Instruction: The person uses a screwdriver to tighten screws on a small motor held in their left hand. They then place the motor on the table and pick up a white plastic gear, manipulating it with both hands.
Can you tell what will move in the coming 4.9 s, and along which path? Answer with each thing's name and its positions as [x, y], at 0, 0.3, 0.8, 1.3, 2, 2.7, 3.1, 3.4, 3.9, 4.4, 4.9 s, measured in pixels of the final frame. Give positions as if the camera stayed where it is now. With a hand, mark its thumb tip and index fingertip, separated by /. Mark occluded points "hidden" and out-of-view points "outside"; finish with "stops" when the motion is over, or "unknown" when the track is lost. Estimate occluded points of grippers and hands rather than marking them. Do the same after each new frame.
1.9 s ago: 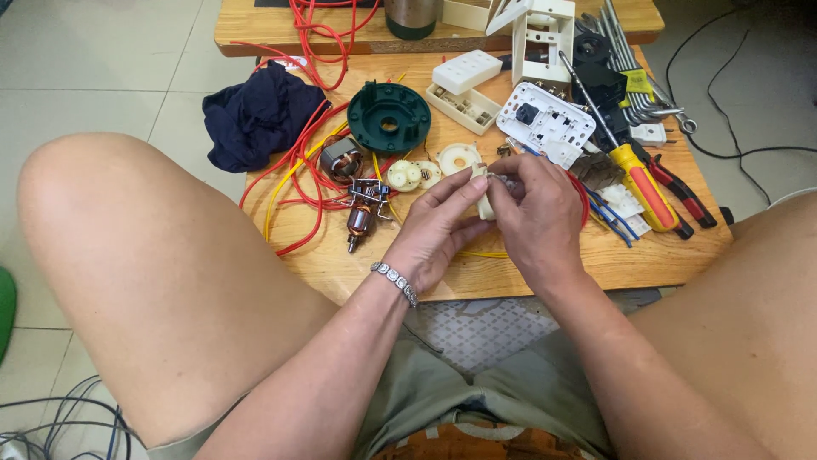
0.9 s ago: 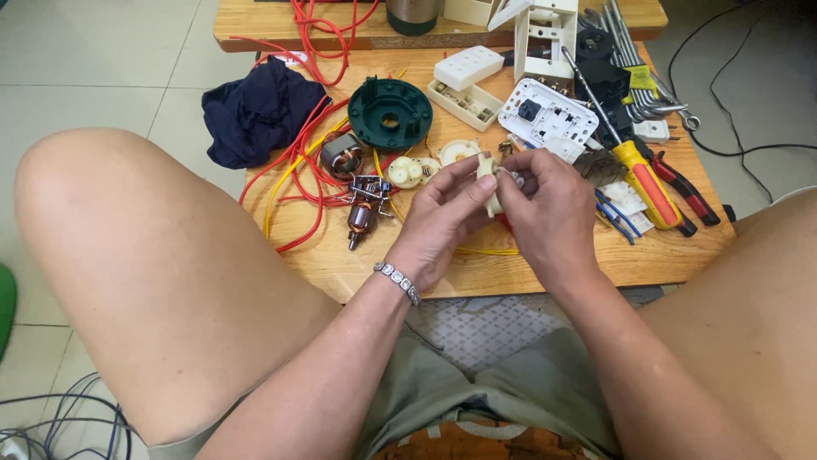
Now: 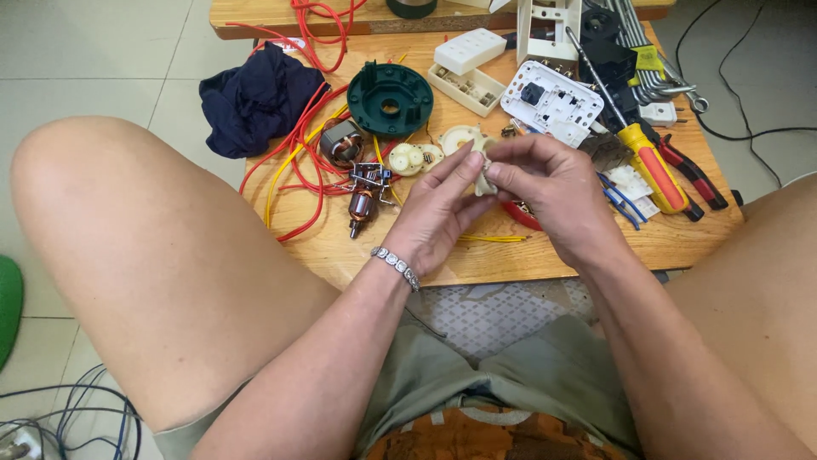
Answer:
left hand: [480, 154]/[479, 141] [482, 156]/[482, 141] [478, 150]/[486, 142] [486, 155]/[490, 146] [493, 174]/[478, 140] [491, 159]/[486, 140] [494, 167]/[479, 148] [489, 164]/[479, 152] [494, 180]/[479, 147] [499, 166]/[489, 149] [490, 168]/[478, 152]
right hand: [488, 170]/[492, 147] [490, 170]/[491, 147] [489, 168]/[498, 152] [504, 159]/[506, 148] [496, 198]/[495, 189] [499, 157]/[498, 146] [497, 171]/[498, 161] [497, 181]/[493, 162] [499, 195]/[493, 180] [502, 168]/[502, 159] [494, 183]/[490, 168]

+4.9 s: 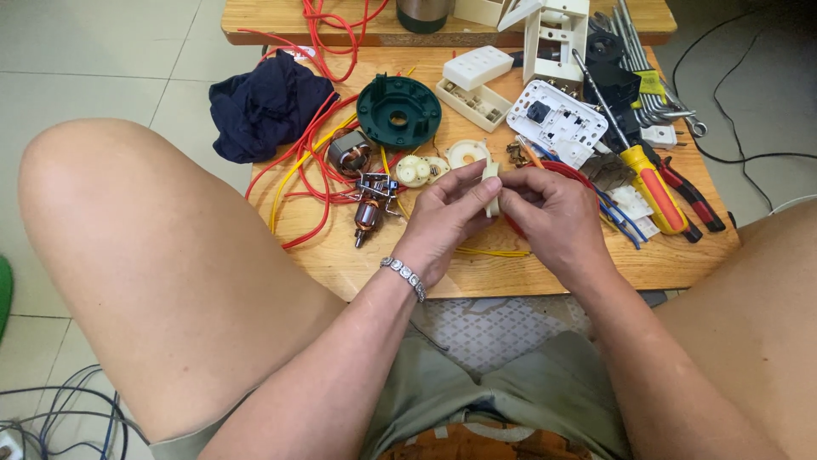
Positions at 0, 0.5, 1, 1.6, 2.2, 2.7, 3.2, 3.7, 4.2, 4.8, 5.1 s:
cream-white plastic gear assembly: [492, 187] [497, 186] [489, 186] [494, 183] [490, 187] [496, 198] [491, 185] [501, 175] [501, 170] [505, 185] [494, 178]
left hand: [497, 182]/[485, 165] [496, 174]/[486, 162] [483, 182]/[482, 168] [485, 182]/[485, 164] [472, 184]/[476, 170] [488, 193]/[489, 180] [483, 182]/[479, 165] [492, 187]/[496, 159] [496, 171]/[489, 150] [512, 187]/[504, 160] [493, 169]/[485, 156]
right hand: [499, 197]/[496, 182] [515, 185]/[514, 173] [495, 194]/[494, 175] [494, 195]/[490, 182] [490, 203]/[487, 193] [504, 187]/[512, 182] [501, 195]/[499, 177] [498, 198]/[489, 201] [504, 179]/[499, 173] [521, 172]/[523, 163] [503, 176]/[508, 158]

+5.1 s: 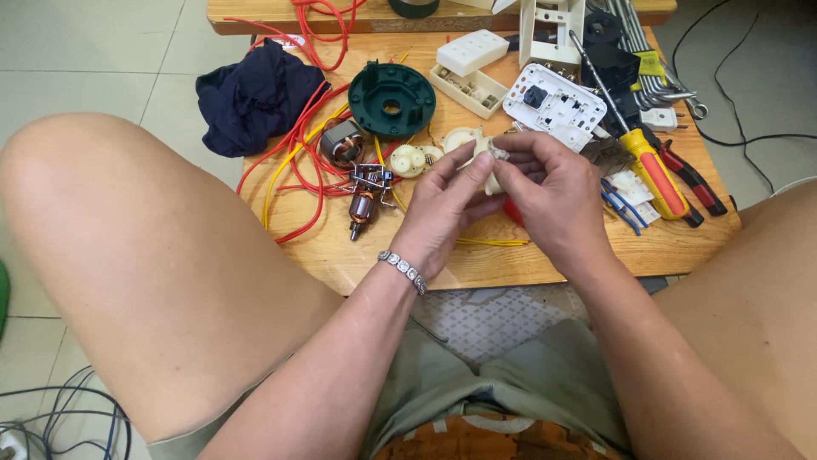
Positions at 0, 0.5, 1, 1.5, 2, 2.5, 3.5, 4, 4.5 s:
cream-white plastic gear assembly: [489, 166] [499, 176] [501, 154] [493, 163] [500, 168] [495, 173] [491, 165] [491, 155] [490, 156]
left hand: [487, 156]/[479, 143] [514, 198]/[494, 149] [510, 173]/[492, 124] [498, 159]/[493, 135] [505, 164]/[493, 142] [507, 171]/[491, 145] [502, 175]/[483, 141] [499, 164]/[466, 139] [493, 166]/[483, 160]
right hand: [498, 164]/[502, 144] [505, 192]/[500, 188] [513, 161]/[503, 165] [504, 165]/[504, 148] [510, 154]/[513, 146] [497, 165]/[505, 159] [492, 172]/[496, 158] [501, 163]/[501, 150] [498, 172]/[498, 153]

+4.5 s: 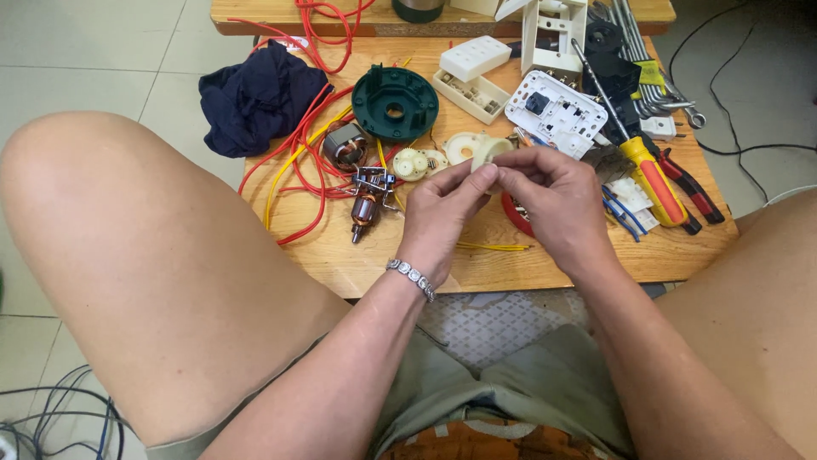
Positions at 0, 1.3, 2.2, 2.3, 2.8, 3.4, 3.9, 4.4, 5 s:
cream-white plastic gear assembly: [489, 161] [479, 167] [499, 149] [494, 149] [505, 155] [489, 157] [496, 157] [491, 160] [499, 150]
left hand: [492, 171]/[482, 164] [475, 149]/[467, 160] [488, 156]/[489, 140] [484, 156]/[481, 145] [498, 176]/[492, 139] [493, 170]/[482, 138] [490, 157]/[487, 128] [486, 163]/[485, 145] [495, 164]/[481, 134]
right hand: [497, 177]/[497, 158] [481, 178]/[480, 170] [498, 164]/[499, 151] [496, 166]/[494, 154] [500, 161]/[499, 163] [496, 177]/[492, 166] [501, 168]/[500, 162] [492, 172]/[490, 164] [494, 159]/[497, 153]

